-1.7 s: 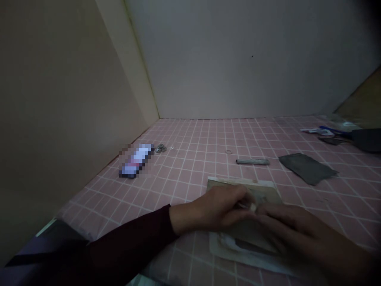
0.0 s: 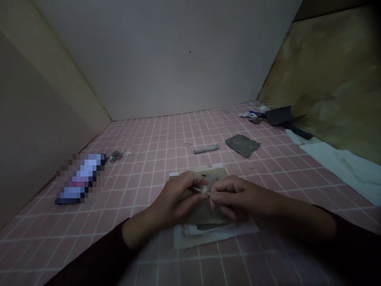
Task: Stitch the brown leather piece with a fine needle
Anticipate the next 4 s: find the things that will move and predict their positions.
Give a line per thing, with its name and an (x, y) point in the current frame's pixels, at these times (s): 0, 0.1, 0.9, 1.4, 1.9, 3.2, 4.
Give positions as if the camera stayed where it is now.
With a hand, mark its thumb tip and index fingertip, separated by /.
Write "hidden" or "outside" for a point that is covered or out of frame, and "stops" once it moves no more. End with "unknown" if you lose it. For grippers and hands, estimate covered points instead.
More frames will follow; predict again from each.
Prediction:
left hand: (205, 196)/(205, 189) (205, 195)/(204, 189) (205, 191)/(200, 194) (209, 196)/(200, 195) (207, 193)/(201, 196) (210, 202)/(206, 192) (210, 199)/(203, 195)
right hand: (210, 196)/(215, 210) (211, 195)/(215, 208) (213, 196)/(215, 204) (213, 201)/(211, 205) (211, 199)/(210, 203) (210, 199)/(219, 212) (211, 198)/(215, 206)

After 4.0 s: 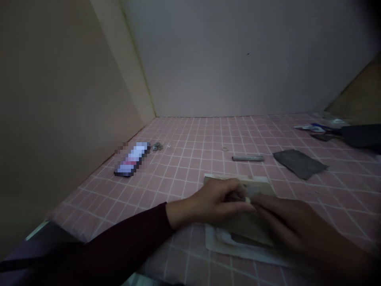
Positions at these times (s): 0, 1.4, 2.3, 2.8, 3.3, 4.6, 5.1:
small pale ring-like piece: (247, 200) (246, 196) (243, 196) (243, 193) (245, 197) (245, 199) (247, 200)
thin metal needle tool: hidden (253, 205) (250, 203) (248, 196) (251, 199) (254, 208) (255, 209)
left hand: (257, 211)/(246, 204) (249, 205)/(246, 196) (246, 205)/(244, 197) (248, 198)/(244, 197) (249, 204)/(247, 199) (247, 205)/(250, 199) (246, 205)/(250, 198)
right hand: (255, 211)/(258, 221) (258, 209)/(266, 229) (258, 210)/(270, 226) (265, 213)/(262, 215) (262, 209)/(268, 221) (260, 212)/(276, 233) (260, 212)/(269, 232)

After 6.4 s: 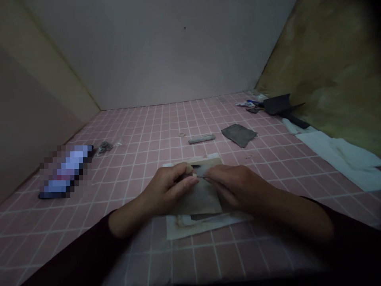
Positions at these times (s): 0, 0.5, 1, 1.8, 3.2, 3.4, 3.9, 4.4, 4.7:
thin metal needle tool: (201, 177) (201, 177) (202, 180) (203, 186) (201, 178) (204, 187) (204, 186) (203, 186) (202, 178)
left hand: (196, 180)/(189, 187) (196, 179)/(189, 186) (199, 183)/(193, 186) (199, 186)/(199, 177) (198, 181)/(192, 184) (199, 186)/(199, 178) (199, 186)/(199, 177) (199, 187)/(198, 181) (199, 183)/(198, 181)
right hand: (213, 184)/(213, 190) (211, 185)/(214, 191) (211, 187)/(214, 194) (208, 188)/(214, 202) (209, 185)/(216, 194) (206, 188)/(213, 204) (207, 188)/(216, 205) (209, 190)/(224, 205) (212, 186)/(214, 192)

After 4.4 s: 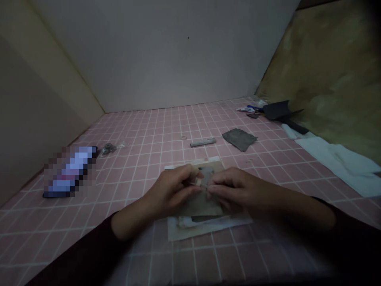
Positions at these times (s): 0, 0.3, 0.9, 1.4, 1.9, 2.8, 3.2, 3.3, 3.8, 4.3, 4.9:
thin metal needle tool: (204, 188) (203, 181) (205, 188) (205, 187) (205, 186) (203, 181) stops
left hand: (200, 189)/(199, 183) (200, 185)/(200, 183) (200, 189)/(200, 181) (198, 187)/(200, 179) (198, 186)/(198, 178) (201, 185)/(193, 187) stops
right hand: (210, 192)/(224, 207) (213, 188)/(215, 194) (210, 192)/(222, 206) (209, 189)/(224, 205) (210, 189)/(218, 203) (211, 187)/(217, 196) stops

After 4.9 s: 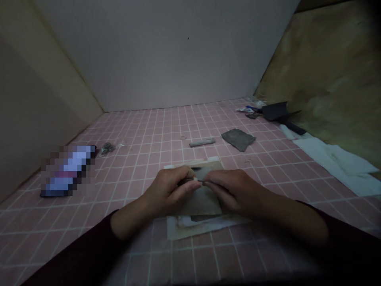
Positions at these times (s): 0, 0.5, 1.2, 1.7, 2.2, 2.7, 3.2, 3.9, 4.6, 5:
left hand: (199, 183)/(191, 188) (198, 183)/(190, 187) (201, 189)/(197, 183) (200, 187)/(197, 184) (200, 186)/(195, 184) (200, 185)/(192, 186) (200, 185)/(192, 186) (200, 189)/(197, 183) stops
right hand: (209, 188)/(214, 196) (209, 187)/(216, 195) (208, 191)/(219, 202) (208, 189)/(217, 199) (209, 188)/(214, 197) (209, 188)/(211, 196) (208, 186)/(210, 194) (207, 190)/(219, 204) (207, 188)/(217, 198) (207, 191)/(220, 204)

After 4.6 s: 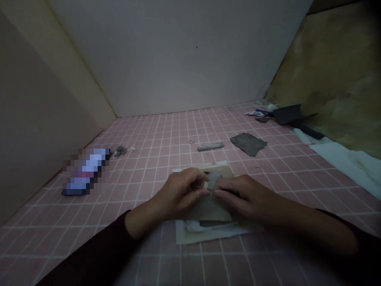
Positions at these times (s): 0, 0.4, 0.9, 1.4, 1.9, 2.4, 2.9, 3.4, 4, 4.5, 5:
right hand: (217, 192)/(227, 204) (216, 196)/(230, 210) (217, 195)/(231, 210) (218, 195)/(229, 210) (217, 196)/(232, 210) (218, 197)/(233, 210) (221, 192)/(225, 199) (219, 194)/(225, 203) (219, 193)/(232, 207) stops

